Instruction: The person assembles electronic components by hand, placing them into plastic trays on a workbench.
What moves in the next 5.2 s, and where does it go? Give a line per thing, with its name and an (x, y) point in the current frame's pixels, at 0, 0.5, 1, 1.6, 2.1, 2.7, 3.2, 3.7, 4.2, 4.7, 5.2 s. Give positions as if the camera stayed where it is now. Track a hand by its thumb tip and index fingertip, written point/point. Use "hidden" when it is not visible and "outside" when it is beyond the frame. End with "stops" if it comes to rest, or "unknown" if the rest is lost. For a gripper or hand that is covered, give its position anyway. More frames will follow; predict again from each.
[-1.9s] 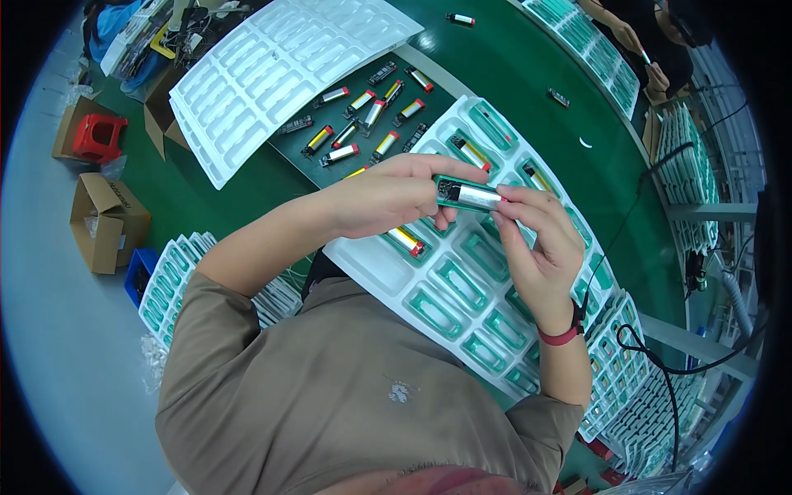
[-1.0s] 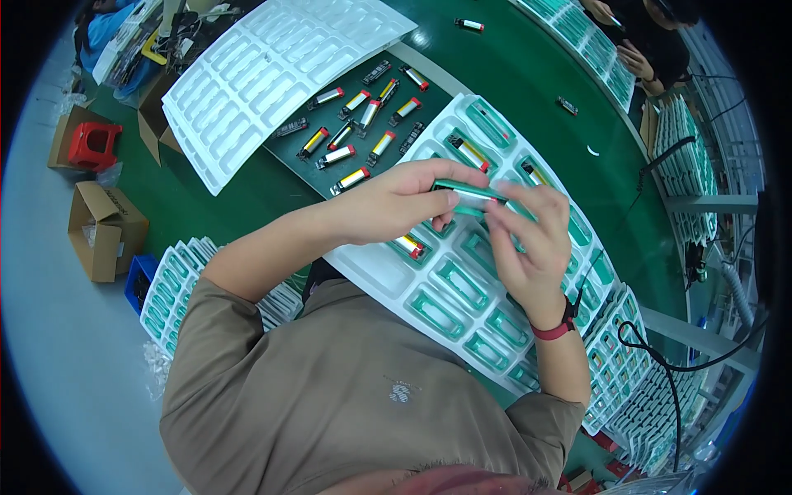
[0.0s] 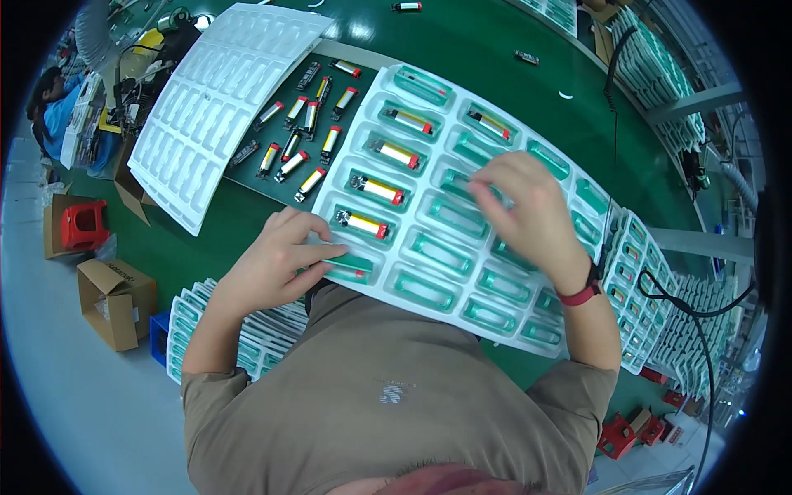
battery module with red cap: (349, 270) (344, 254) stops
green plastic housing: (476, 151) (502, 145) (453, 118) (487, 138) (483, 141) (498, 145) (517, 142) (485, 151) (493, 155) stops
battery module with red cap: (526, 57) (526, 57) (537, 69) (532, 134) (491, 140) (500, 144) (493, 148) stops
green plastic housing: (460, 186) (460, 186) (460, 186) (460, 186) (460, 186) (460, 186) (460, 186) (460, 186) (460, 146) (476, 133) (481, 138)
battery module with red cap: (407, 7) (407, 7) (407, 7) (407, 7) (407, 7) (407, 7) (407, 7) (407, 7) (485, 42) (496, 130) (486, 135)
left hand: (322, 265)/(344, 247) (458, 168)/(486, 142) (425, 127)/(460, 115) (460, 121)/(489, 128) (469, 109)/(497, 133) (482, 152)/(500, 135) (477, 144)/(506, 127) (459, 194)/(465, 185) (447, 124)/(476, 128) (459, 115)/(492, 120) (471, 98)/(501, 121)
right hand: (470, 198)/(472, 189) (499, 157)/(503, 160) (544, 74)/(541, 67) (531, 158)/(527, 134) (518, 166)/(514, 149) (515, 153)/(522, 121) (511, 157)/(518, 133) (504, 150)/(508, 149) (497, 44)/(489, 38) (519, 140)/(517, 120) (508, 136)/(509, 124)

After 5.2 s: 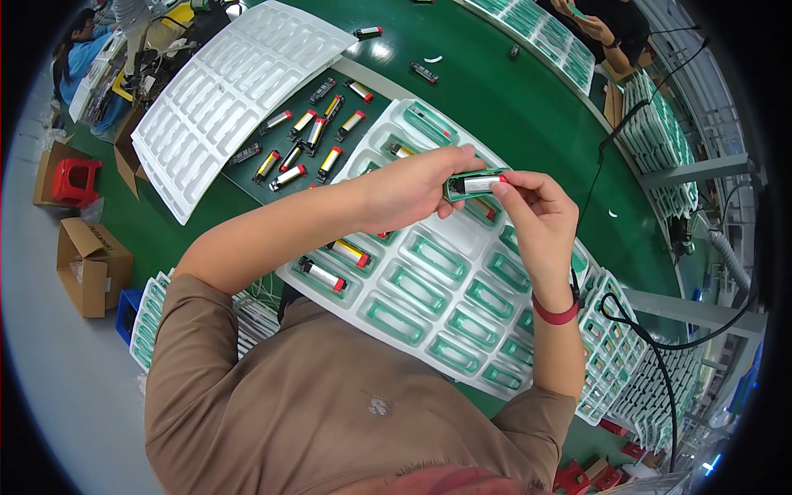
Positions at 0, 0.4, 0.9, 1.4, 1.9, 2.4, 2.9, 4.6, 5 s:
green plastic housing: (473, 186) (481, 184) (467, 214) (456, 227) stops
battery module with red cap: (478, 184) (470, 200) (462, 215) (456, 227) stops
green plastic housing: (436, 257) (436, 257) (436, 257) (436, 257) (421, 184) (452, 190) (446, 184) (477, 190) (484, 197)
battery module with red cap: (424, 73) (424, 73) (424, 73) (424, 73) (471, 86) (545, 212) (491, 195) (491, 198) hidden
left hand: (470, 146)/(495, 171) (458, 200)/(485, 180) (442, 213)/(465, 197) (421, 256)/(428, 250) (409, 161)/(437, 165) (431, 175)/(462, 175) (434, 156)/(466, 169) (472, 199)/(493, 181) (449, 203)/(489, 183)
right hand: (498, 187)/(502, 175) (491, 206)/(493, 179) (484, 231)/(488, 214) (472, 140)/(485, 145) (474, 93)/(470, 77) (536, 205)/(518, 178) (492, 200)/(497, 176) (502, 228)/(534, 201) (502, 216)/(508, 184)

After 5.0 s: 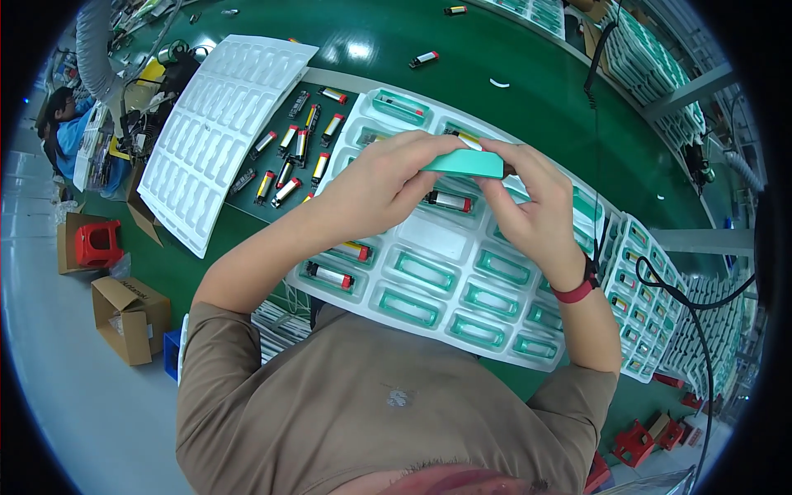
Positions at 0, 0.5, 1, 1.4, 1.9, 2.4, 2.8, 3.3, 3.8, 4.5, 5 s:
green plastic housing: (465, 163) (465, 181) (451, 204) (431, 246) (436, 238) stops
green plastic housing: (423, 270) (423, 270) (423, 270) (423, 270) (423, 270) (411, 203) (436, 198) (448, 200) (448, 196) (449, 249) (424, 271)
battery module with red cap: (424, 59) (424, 59) (424, 59) (424, 59) (459, 76) (462, 185) (432, 198) (442, 201) hidden hidden (425, 270)
left hand: (431, 178)/(465, 147) (421, 186)/(457, 165) (424, 214)/(462, 175) (415, 235)/(422, 226) (411, 280)/(415, 270) (397, 177)/(431, 180) (426, 158)/(458, 178) (435, 210)/(463, 188) (416, 199)/(441, 177) (415, 252)/(436, 228) (398, 320)/(395, 310)
right hand: (489, 178)/(484, 143) (489, 201)/(477, 168) (468, 224)/(469, 195) (476, 193)/(475, 191) (469, 76)/(464, 71) (500, 189)/(487, 165) (478, 218)/(465, 199) (471, 209)/(467, 185) (472, 214)/(468, 186) (465, 260)/(463, 241) (416, 182)/(428, 177)

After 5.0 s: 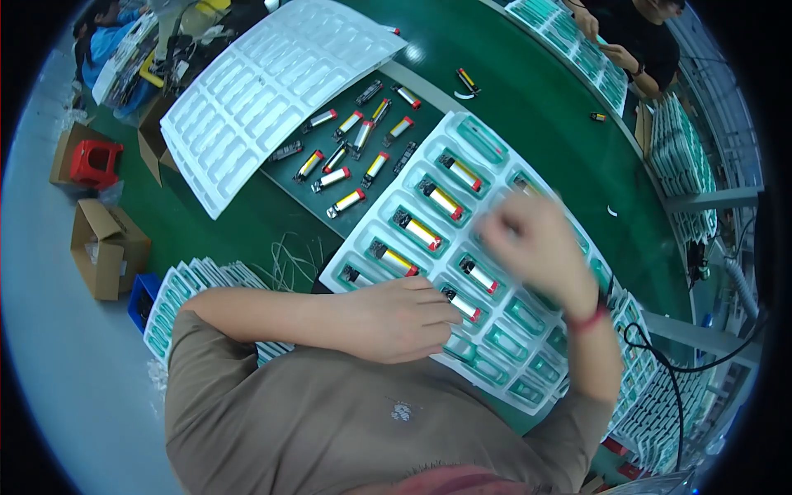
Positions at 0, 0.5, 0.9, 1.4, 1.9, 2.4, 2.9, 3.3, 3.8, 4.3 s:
green plastic housing: (458, 345) (461, 201) (483, 210) (490, 246) (503, 209) (506, 216) (512, 220) (511, 261) (477, 338) (492, 311)
battery module with red cap: (468, 80) (512, 132) (554, 195) (507, 224) (523, 221) (512, 217) (516, 220) hidden hidden hidden
left hand: (431, 345)/(431, 335) (443, 203)/(468, 183) (459, 183)/(491, 184) (484, 247)/(516, 210) (480, 182)/(512, 193) (490, 173)/(520, 202) (502, 216)/(519, 208) (475, 256)/(514, 239) (445, 323)/(460, 314) (450, 302)/(483, 283)
right hand: (487, 220)/(497, 219) (486, 80)/(479, 67) (568, 172)/(569, 164) (534, 238)/(534, 214) (542, 243)/(553, 228) (531, 234)/(541, 222) (531, 235)/(551, 214) (521, 281)/(529, 248) (485, 342)/(485, 311) (501, 323)/(513, 277)

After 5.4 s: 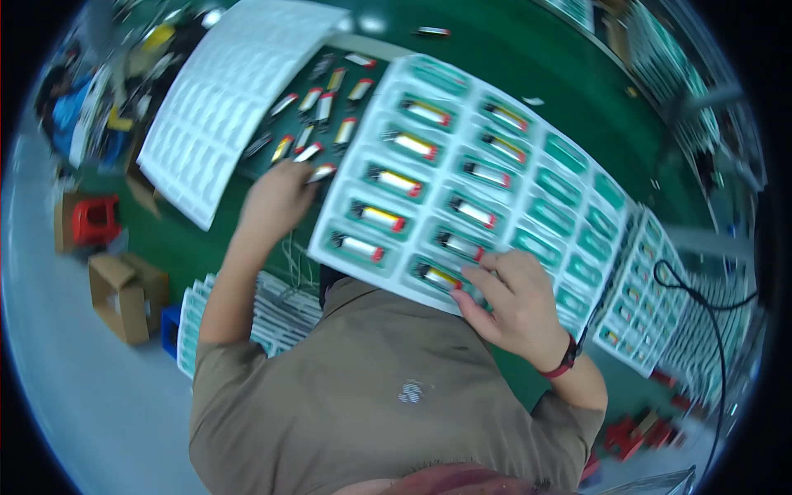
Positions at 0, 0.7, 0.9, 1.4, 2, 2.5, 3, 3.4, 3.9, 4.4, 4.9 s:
green plastic housing: (438, 278) (464, 246) stops
battery module with red cap: (438, 277) (464, 245) stops
green plastic housing: (566, 153) (566, 153) (565, 158) (557, 153) (578, 159) (580, 166) (588, 169) (582, 178) (576, 175) (585, 160) (603, 146)
battery module with red cap: (319, 173) (624, 179) (621, 165) (589, 162) (584, 161) hidden hidden hidden hidden (589, 161) (603, 163)
left hand: (313, 185)/(308, 174) (553, 151)/(554, 145) (551, 146)/(555, 140) (553, 128)/(579, 140) (580, 164)/(590, 156) (563, 170)/(576, 157) (565, 169)/(589, 156) (555, 162)/(585, 156) (550, 169)/(572, 157) (570, 159)/(566, 131) (584, 163)/(601, 140)
right hand: (469, 291)/(474, 271) (635, 192)/(634, 175) (632, 185)/(632, 167) (609, 174)/(613, 155) (597, 174)/(610, 157) (593, 186)/(603, 167) (600, 188)/(610, 159) (587, 194)/(603, 157) (583, 199)/(590, 171) (594, 170)/(592, 155) (609, 156)/(595, 146)

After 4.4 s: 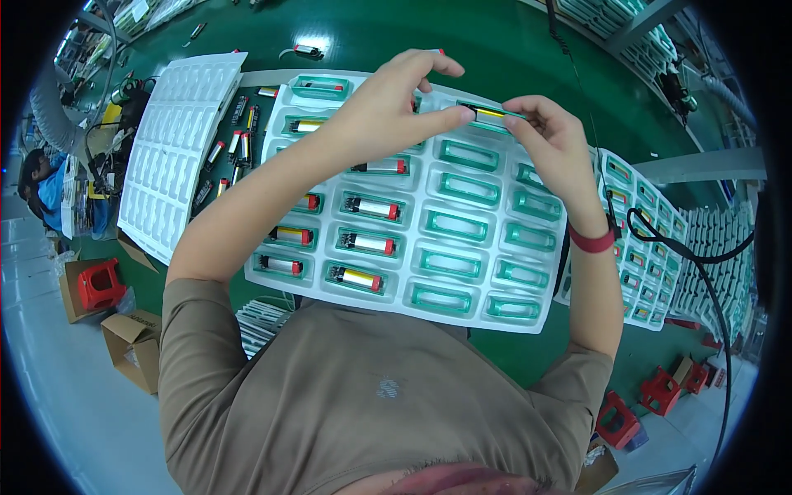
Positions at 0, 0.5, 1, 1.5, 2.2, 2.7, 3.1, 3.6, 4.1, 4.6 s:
green plastic housing: (490, 118) (500, 95) (495, 107) (496, 113) (478, 121) stops
green plastic housing: (469, 155) (469, 155) (469, 155) (469, 155) (478, 158) (455, 127) (448, 140) (454, 139) (466, 143) (476, 143)
battery module with red cap: (360, 31) (360, 31) (360, 31) (360, 31) (360, 31) (479, 29) (441, 103) (408, 108) (432, 121) hidden
left hand: (463, 122)/(457, 94) (472, 121)/(484, 88) (492, 93)/(497, 72) (472, 65)/(504, 96) (457, 164)/(459, 158) (439, 116)/(464, 108) (435, 110)/(474, 120) (445, 106)/(479, 117) (457, 145)/(476, 131) (445, 145)/(465, 123)
right hand: (506, 125)/(502, 109) (520, 104)/(502, 98) (526, 126)/(486, 115) (506, 158)/(499, 125) (508, 90)/(495, 75) (495, 58)/(493, 49) (498, 160)/(493, 136) stops

